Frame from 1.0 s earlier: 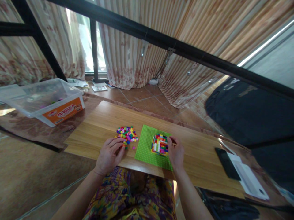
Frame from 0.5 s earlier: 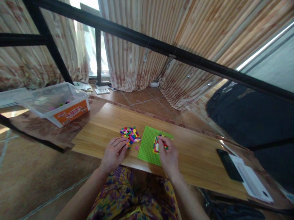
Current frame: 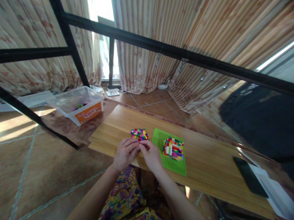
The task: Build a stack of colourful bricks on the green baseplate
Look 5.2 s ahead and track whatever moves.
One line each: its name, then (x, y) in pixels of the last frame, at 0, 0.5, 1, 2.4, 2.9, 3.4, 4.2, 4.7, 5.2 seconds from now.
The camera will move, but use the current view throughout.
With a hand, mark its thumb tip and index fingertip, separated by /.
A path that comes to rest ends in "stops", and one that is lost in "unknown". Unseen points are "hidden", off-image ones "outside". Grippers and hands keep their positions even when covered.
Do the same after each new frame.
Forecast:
lime green brick: hidden hidden hidden hidden hidden hidden (146, 131) (139, 144) (137, 145)
right hand: (140, 145)/(138, 144) (157, 143)/(154, 144) (185, 145)/(183, 145) (182, 144)/(183, 144) (185, 145)/(185, 145) (148, 135)/(146, 134) (145, 132)/(144, 132) (140, 144)/(139, 143) (139, 145)/(136, 143)

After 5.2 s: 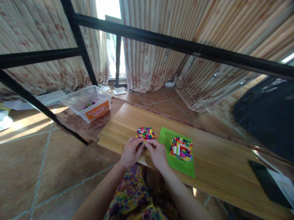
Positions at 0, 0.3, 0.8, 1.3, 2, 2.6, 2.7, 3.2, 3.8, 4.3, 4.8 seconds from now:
lime green brick: (144, 143) (146, 143) (186, 145) (192, 148) (193, 147) hidden hidden hidden hidden hidden hidden
right hand: (146, 143)/(143, 142) (148, 144)/(145, 143) (188, 148)/(186, 146) (194, 147)/(191, 148) (195, 147)/(191, 148) (192, 143)/(189, 145) (192, 143)/(189, 145) (198, 145)/(192, 147) (153, 147)/(150, 143) (145, 145)/(142, 144) (153, 144)/(148, 143)

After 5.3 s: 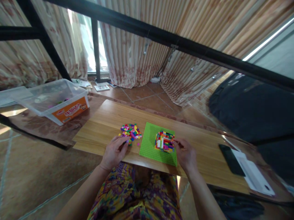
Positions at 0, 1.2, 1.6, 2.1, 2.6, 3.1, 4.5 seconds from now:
small purple brick: (128, 141) (128, 140) (132, 139) (168, 138) hidden hidden hidden
left hand: (127, 144)/(131, 139) (128, 144)/(130, 139) (132, 142)/(133, 138) (167, 138)/(168, 138) (170, 138)/(170, 140) (169, 137)/(169, 139) (131, 146)/(133, 144)
right hand: (173, 141)/(172, 141) (171, 140)/(174, 140) (183, 143)/(182, 144) (191, 147)/(187, 148) (191, 147)/(188, 148) (191, 147)/(188, 148) (191, 149)/(189, 149)

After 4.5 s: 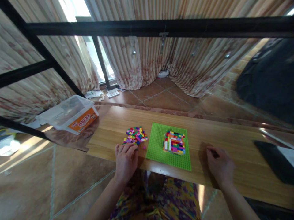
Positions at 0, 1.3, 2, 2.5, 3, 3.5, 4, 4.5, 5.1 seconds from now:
left hand: (137, 150)/(139, 148) (164, 142)/(168, 144) (176, 139)/(182, 135) (174, 138)/(180, 131) (174, 142)/(181, 134) (175, 145)/(181, 136) (142, 146)/(144, 139) (139, 145)/(139, 141) (142, 143)/(143, 140)

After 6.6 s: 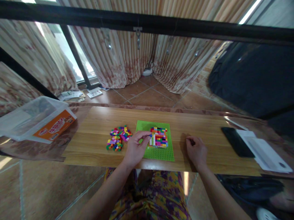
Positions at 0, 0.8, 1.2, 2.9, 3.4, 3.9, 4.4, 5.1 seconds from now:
small pink brick: (151, 135) (157, 132) hidden hidden hidden hidden hidden hidden
left hand: (150, 137)/(152, 135) (157, 133)/(159, 131) (153, 130)/(154, 125) (113, 147)/(114, 141) (114, 143)/(116, 141) (112, 139)/(113, 137) (114, 138)/(116, 137) (124, 131)/(124, 131)

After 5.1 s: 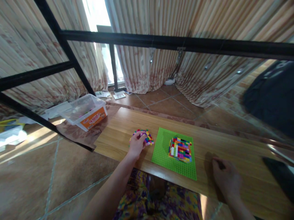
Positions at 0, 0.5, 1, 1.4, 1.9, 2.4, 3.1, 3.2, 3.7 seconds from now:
dark purple brick: hidden hidden hidden (146, 133) (145, 139) (149, 143) (148, 148) (148, 148) (145, 143)
left hand: (148, 134)/(147, 134) (150, 132)/(148, 132) (148, 131)/(147, 132) (148, 131)/(149, 133) (152, 142)/(150, 137) (155, 144)/(153, 144) (157, 148)/(153, 149) (156, 149)/(152, 147) (153, 146)/(148, 142)

